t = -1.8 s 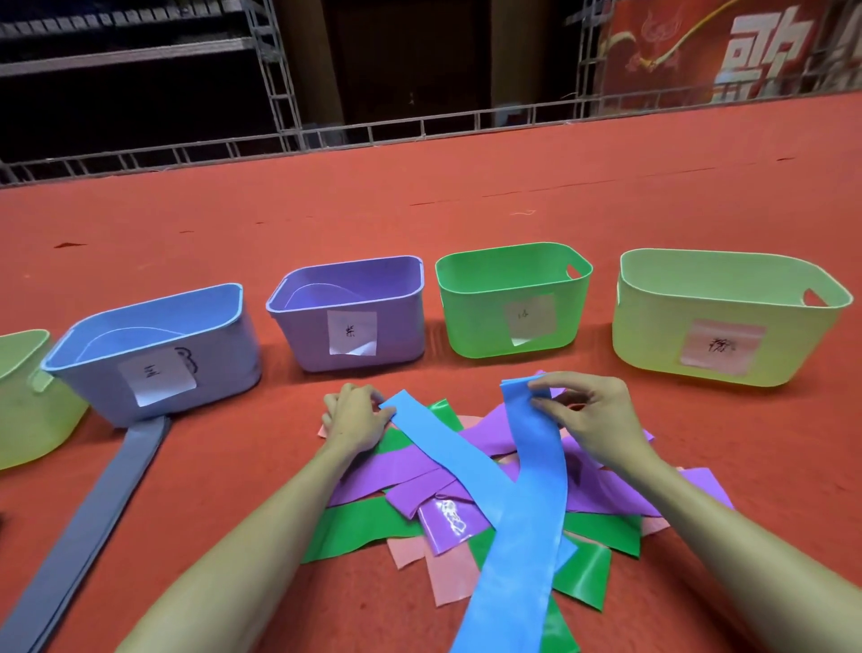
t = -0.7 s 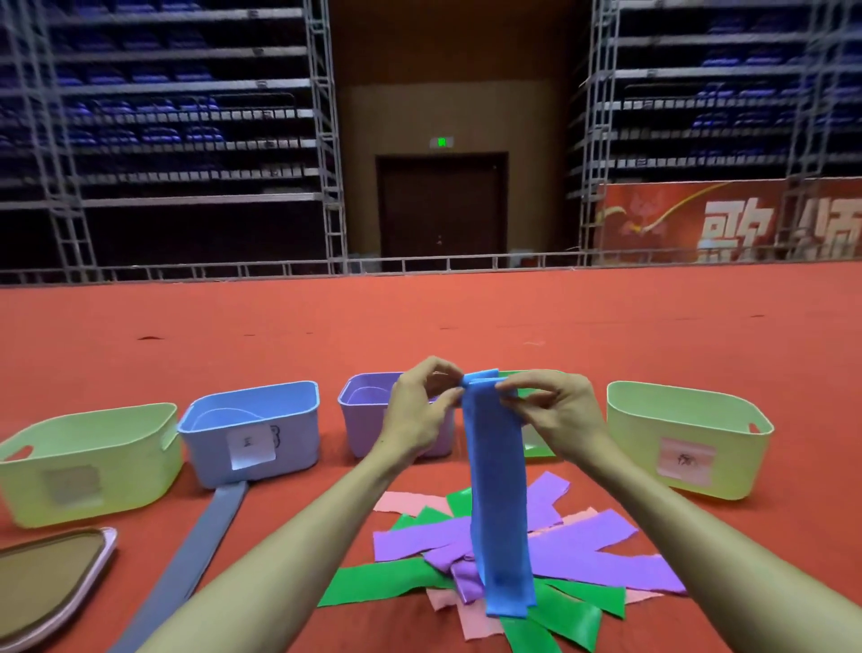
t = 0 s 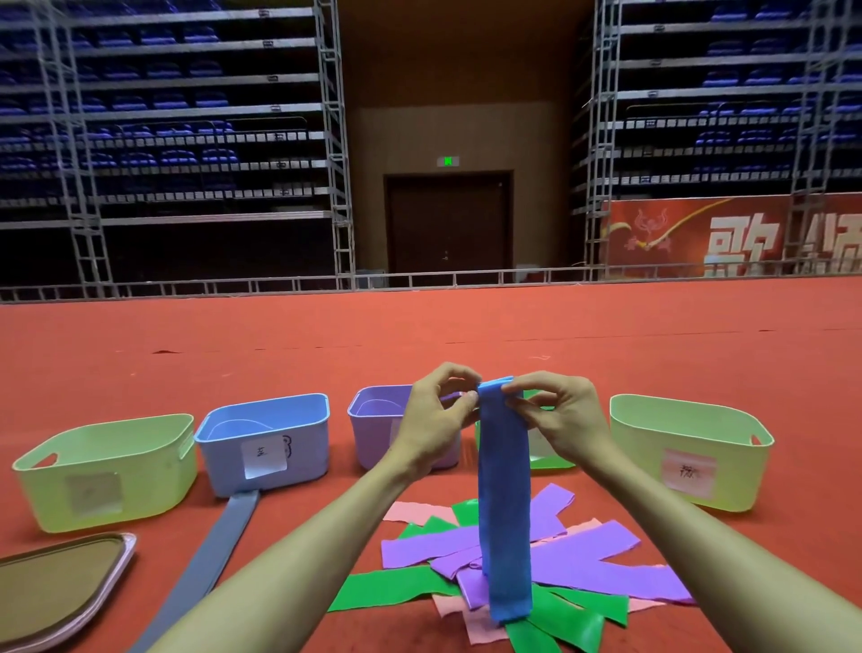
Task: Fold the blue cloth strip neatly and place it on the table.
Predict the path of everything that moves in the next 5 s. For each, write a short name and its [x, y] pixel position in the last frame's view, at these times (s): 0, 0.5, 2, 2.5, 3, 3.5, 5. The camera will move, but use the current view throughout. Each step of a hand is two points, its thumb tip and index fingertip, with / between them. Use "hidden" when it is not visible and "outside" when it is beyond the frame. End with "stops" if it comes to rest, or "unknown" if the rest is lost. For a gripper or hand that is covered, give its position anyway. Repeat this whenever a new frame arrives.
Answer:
blue cloth strip bundle: [505, 501] [502, 500] [471, 577] [473, 589] [472, 588] [478, 585] [280, 548]
left hand: [470, 395]/[481, 387] [487, 394]/[485, 379] [417, 640]/[422, 572] [392, 646]/[401, 629] outside/[394, 645] outside/[403, 638] [254, 642]/[268, 572]
right hand: [512, 401]/[502, 388] [510, 407]/[508, 386] [519, 499]/[521, 485] [529, 510]/[532, 496] [527, 511]/[530, 496] [528, 512]/[529, 498] [305, 467]/[306, 455]

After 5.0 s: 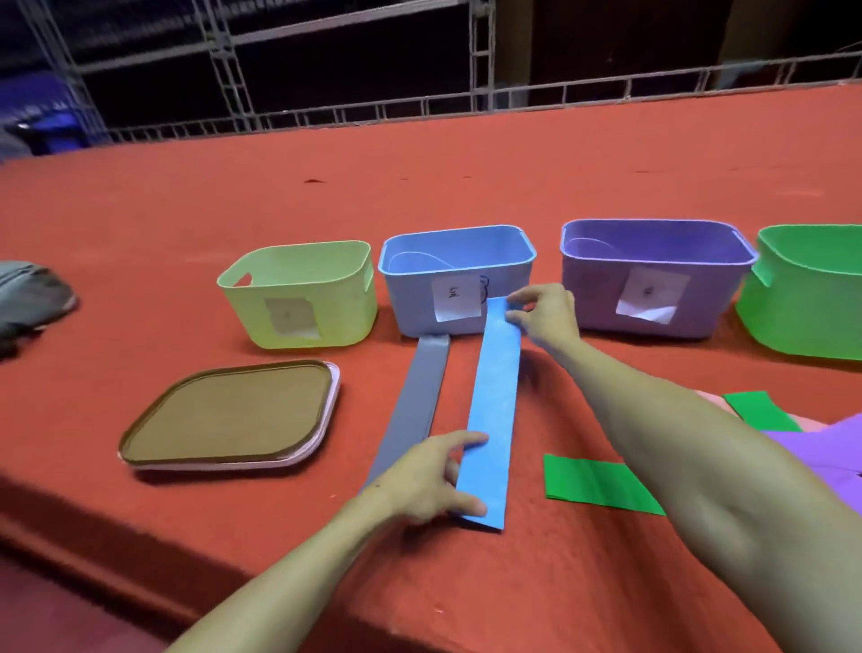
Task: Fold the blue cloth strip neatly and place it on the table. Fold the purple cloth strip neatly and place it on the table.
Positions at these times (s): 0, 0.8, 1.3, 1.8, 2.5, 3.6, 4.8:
blue cloth strip bundle: [493, 408] [482, 428] [481, 403] stops
purple cloth strip bundle: [822, 444] [822, 444] [822, 444] [854, 466] outside outside outside
left hand: [488, 510]/[486, 434] [490, 496]/[485, 438] [594, 469]/[583, 450] [673, 441]/[656, 438] [720, 391]/[733, 389] outside outside
right hand: [509, 317]/[508, 303] [493, 349]/[489, 341] [647, 419]/[645, 420] outside outside outside outside

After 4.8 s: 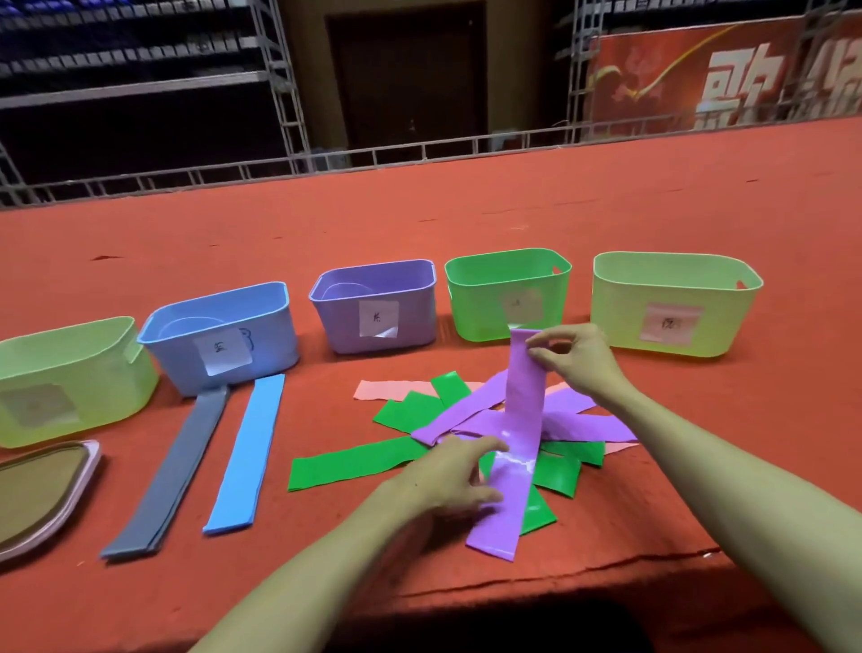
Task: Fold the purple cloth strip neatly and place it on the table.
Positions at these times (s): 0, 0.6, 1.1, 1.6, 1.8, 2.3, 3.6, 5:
purple cloth strip bundle: [517, 442] [514, 453] [518, 442] [494, 409] [488, 400] [476, 389] [484, 339] [523, 423]
purple cloth strip: [467, 407] [485, 400] [487, 398] [460, 389] [449, 391] [431, 396] hidden hidden
left hand: [497, 489]/[507, 445] [520, 352]/[520, 342] [522, 347]/[522, 339] [473, 293]/[477, 294] [457, 282]/[467, 283] [439, 267]/[460, 270] [480, 373]/[484, 351] [474, 494]/[471, 497]
right hand: [532, 354]/[527, 347] [545, 380]/[537, 373] [541, 369]/[539, 361] [506, 318]/[498, 303] [492, 301]/[482, 282] [477, 284]/[465, 268] [509, 223]/[506, 202] [550, 338]/[553, 324]

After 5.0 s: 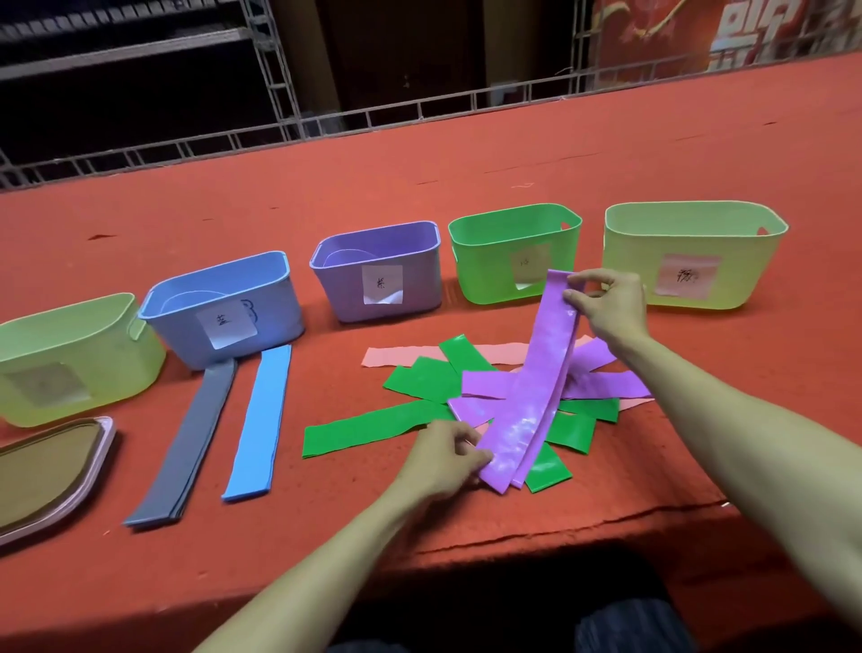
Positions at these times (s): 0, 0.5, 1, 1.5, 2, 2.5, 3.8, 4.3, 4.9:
purple cloth strip bundle: [535, 384] [540, 376] [544, 388] [540, 375] [518, 306] [503, 303] [510, 303] [557, 341] [556, 351]
purple cloth strip: [582, 359] [582, 359] [582, 359] [582, 359] [582, 359] [582, 359] [582, 359] [518, 389] [518, 390]
left hand: [488, 455]/[485, 457] [484, 432]/[479, 442] [471, 385]/[459, 396] [472, 331]/[480, 328] [466, 191]/[468, 185] [442, 184]/[468, 164] [479, 312]/[478, 295] [468, 410]/[461, 397] [464, 413]/[463, 401]
right hand: [562, 295]/[565, 280] [564, 286]/[566, 270] [570, 303]/[574, 285] [557, 270]/[558, 249] [516, 199]/[512, 181] [491, 191]/[485, 172] [514, 202]/[512, 170] [559, 240]/[559, 212] [554, 250]/[555, 223]

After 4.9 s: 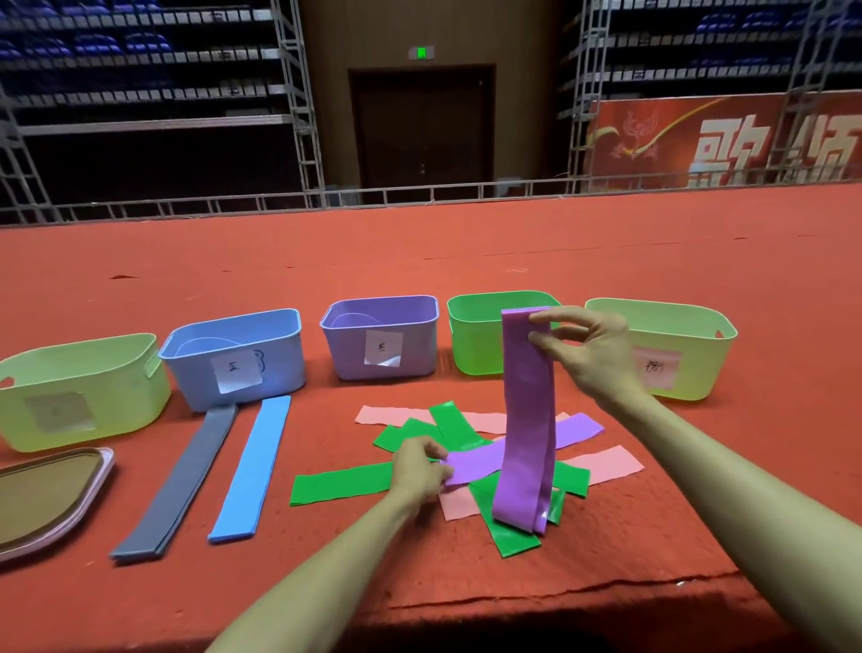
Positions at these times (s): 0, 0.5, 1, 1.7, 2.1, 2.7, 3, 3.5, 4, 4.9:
purple cloth strip bundle: [528, 421] [523, 406] [481, 403] [492, 400] [488, 387] [479, 378] [486, 395] [487, 481] stops
purple cloth strip: [496, 455] [477, 356] hidden hidden hidden hidden hidden hidden hidden hidden
left hand: [446, 475]/[446, 463] [439, 333]/[458, 315] [442, 292]/[460, 280] [478, 295]/[473, 268] [477, 286]/[468, 264] [477, 422]/[465, 375] [449, 469]/[436, 418] [417, 503]/[412, 487] [417, 539]/[410, 509] [416, 542]/[414, 505]
right hand: [530, 336]/[530, 316] [518, 320]/[518, 304] [486, 311]/[483, 292] [487, 308]/[485, 289] [483, 313]/[480, 281] [498, 285]/[501, 256] [530, 312]/[536, 291] [550, 441]/[558, 426] stops

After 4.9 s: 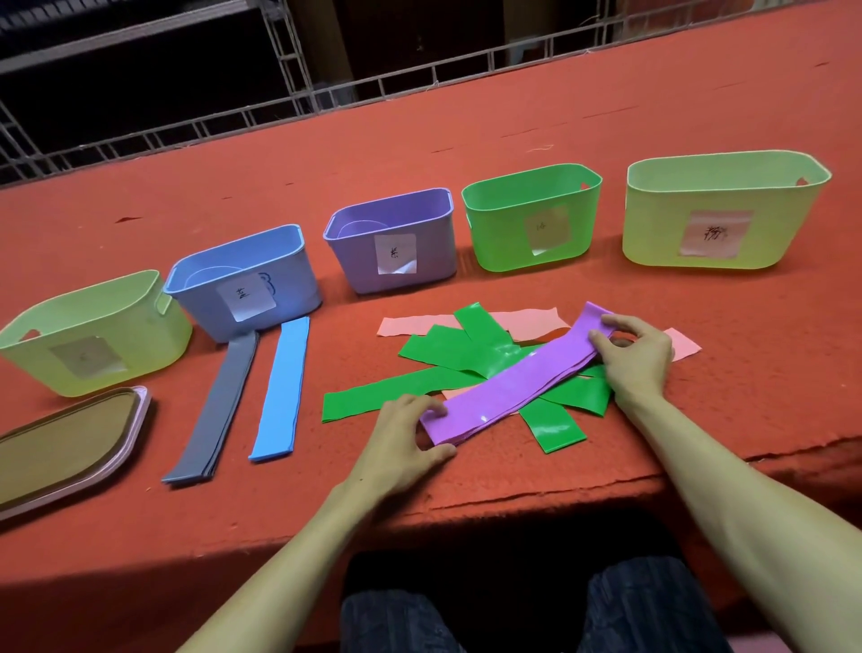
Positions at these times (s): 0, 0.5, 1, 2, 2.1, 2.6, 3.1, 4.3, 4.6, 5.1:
purple cloth strip bundle: [519, 384] [520, 382] [520, 381] [524, 371] [528, 367] [679, 333] [785, 345] [769, 365] [775, 346] [775, 346]
left hand: [453, 446]/[446, 411] [450, 448]/[447, 413] [444, 448]/[444, 417] [453, 432]/[464, 385] [458, 430]/[472, 380] [630, 417]/[647, 381] [796, 421]/[784, 372] [749, 385]/[743, 367] [606, 346]/[606, 336] [413, 344]/[396, 356]
right hand: [591, 331]/[599, 316] [591, 332]/[600, 317] [589, 332]/[598, 317] [585, 303]/[594, 282] [589, 297]/[597, 276] [704, 240]/[711, 220] [774, 268]/[773, 250] [732, 291]/[734, 272] [626, 333]/[623, 332] [520, 378]/[522, 378]

